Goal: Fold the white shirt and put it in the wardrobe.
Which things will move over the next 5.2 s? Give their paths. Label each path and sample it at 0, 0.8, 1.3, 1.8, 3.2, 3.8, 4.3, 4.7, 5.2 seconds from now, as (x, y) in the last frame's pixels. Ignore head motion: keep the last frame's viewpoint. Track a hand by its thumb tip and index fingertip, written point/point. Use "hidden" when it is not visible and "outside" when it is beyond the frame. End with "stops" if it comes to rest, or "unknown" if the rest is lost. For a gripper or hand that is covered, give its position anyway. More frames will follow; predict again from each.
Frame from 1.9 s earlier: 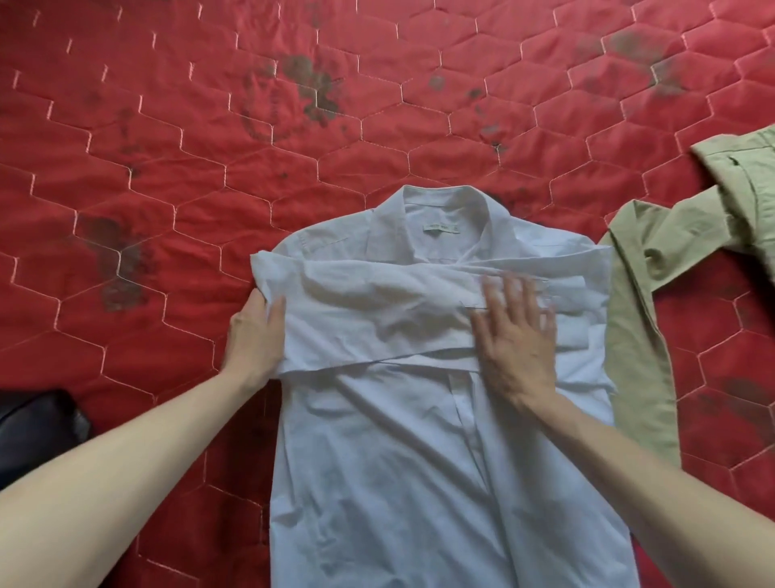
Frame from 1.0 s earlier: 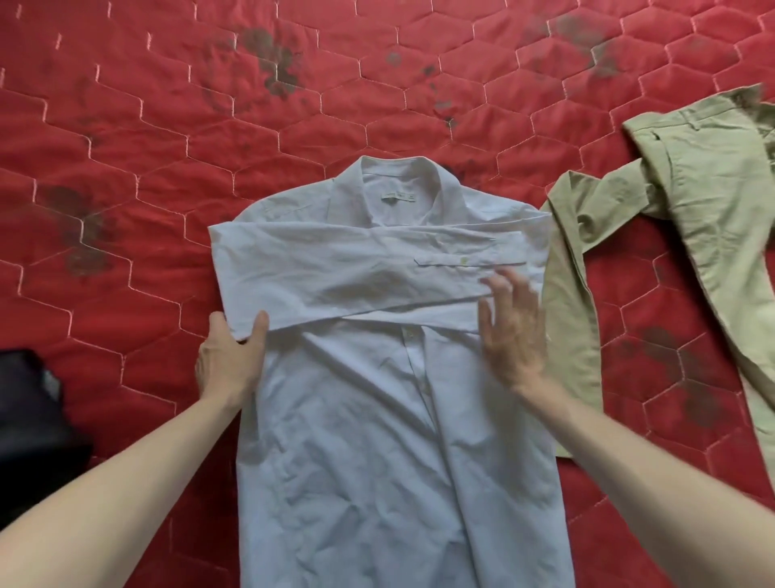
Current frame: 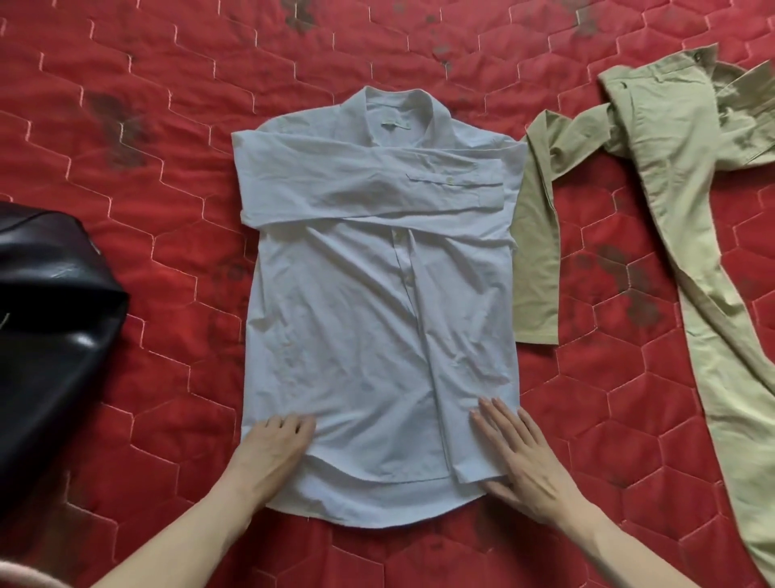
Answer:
white shirt: (381, 297) (378, 314) (376, 318) (374, 310) (375, 316) (377, 263) (372, 248) stops
left hand: (293, 441)/(296, 432) (174, 505)/(203, 469) (175, 512)/(216, 464) (284, 490)/(299, 490) (178, 508)/(254, 447) (223, 309)/(235, 306) (222, 253)/(225, 277) (299, 331)/(302, 294) (245, 340)/(269, 307)
right hand: (478, 480)/(475, 410) (538, 492)/(509, 437) (553, 498)/(519, 454) (438, 458)/(428, 455) (525, 480)/(476, 451) (513, 304)/(522, 327) (513, 268)/(508, 288) (482, 308)/(501, 267) (497, 363)/(480, 317)

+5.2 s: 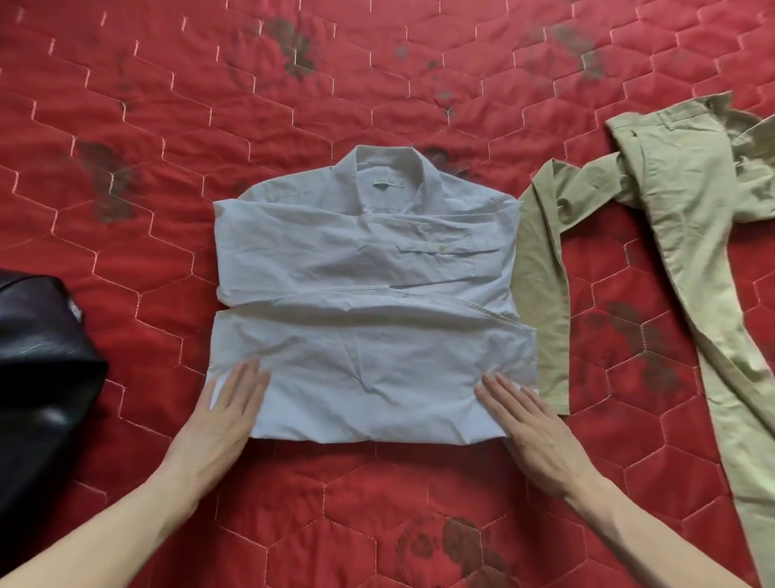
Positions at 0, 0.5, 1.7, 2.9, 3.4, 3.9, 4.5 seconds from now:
white shirt: (373, 306) (377, 390) (362, 306) stops
left hand: (230, 411)/(258, 371) (175, 541)/(237, 502) (201, 250)/(199, 274) (278, 295)/(261, 265) (355, 279)/(350, 242) (268, 289)/(254, 259) (315, 340)/(312, 300)
right hand: (502, 433)/(483, 383) (566, 536)/(526, 495) (514, 229)/(514, 238) (489, 269)/(500, 237) (396, 270)/(401, 239) (490, 293)/(509, 266) (485, 299)/(508, 302)

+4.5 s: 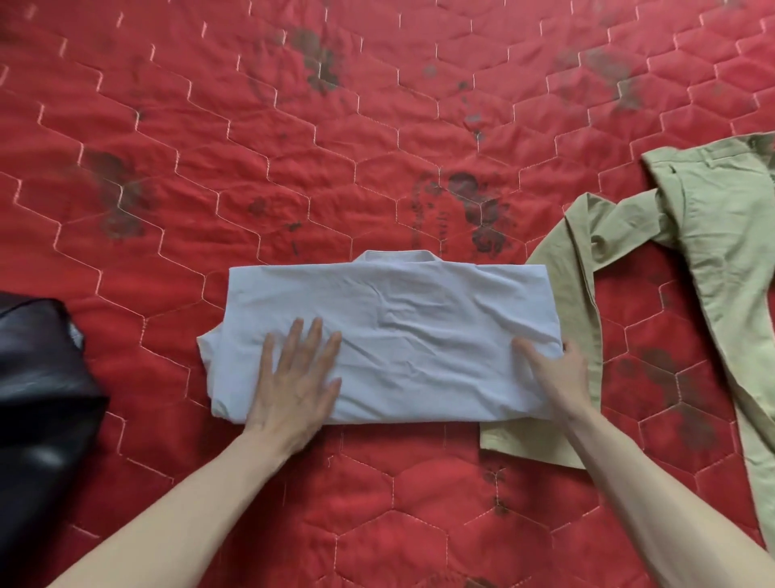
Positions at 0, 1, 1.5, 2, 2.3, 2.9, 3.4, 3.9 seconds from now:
white shirt: (387, 342) (307, 345) (294, 341) (298, 341) (298, 341) (298, 341) (301, 344) (313, 370)
left hand: (333, 377)/(330, 332) (273, 311)/(272, 330) (215, 315)/(213, 325) (264, 337)/(237, 301) (273, 338)/(257, 294) (273, 323)/(244, 284) (253, 317)/(212, 329) (249, 367)/(245, 364)
right hand: (516, 341)/(539, 343) (244, 367)/(259, 318) (316, 347)/(334, 304) (322, 329)/(344, 290) (330, 324)/(334, 281) (334, 295)/(348, 258) (336, 329)/(350, 321) (365, 357)/(368, 344)

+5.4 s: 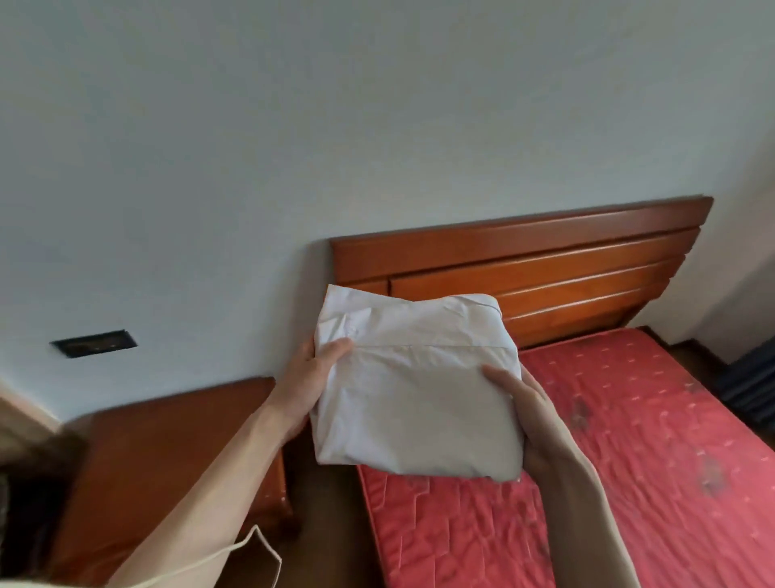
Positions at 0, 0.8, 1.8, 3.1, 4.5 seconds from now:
white shirt: (418, 383) (119, 346) outside outside outside
left hand: (350, 342)/(360, 335) outside outside outside outside
right hand: (483, 367)/(476, 347) (160, 287)/(153, 283) outside outside outside

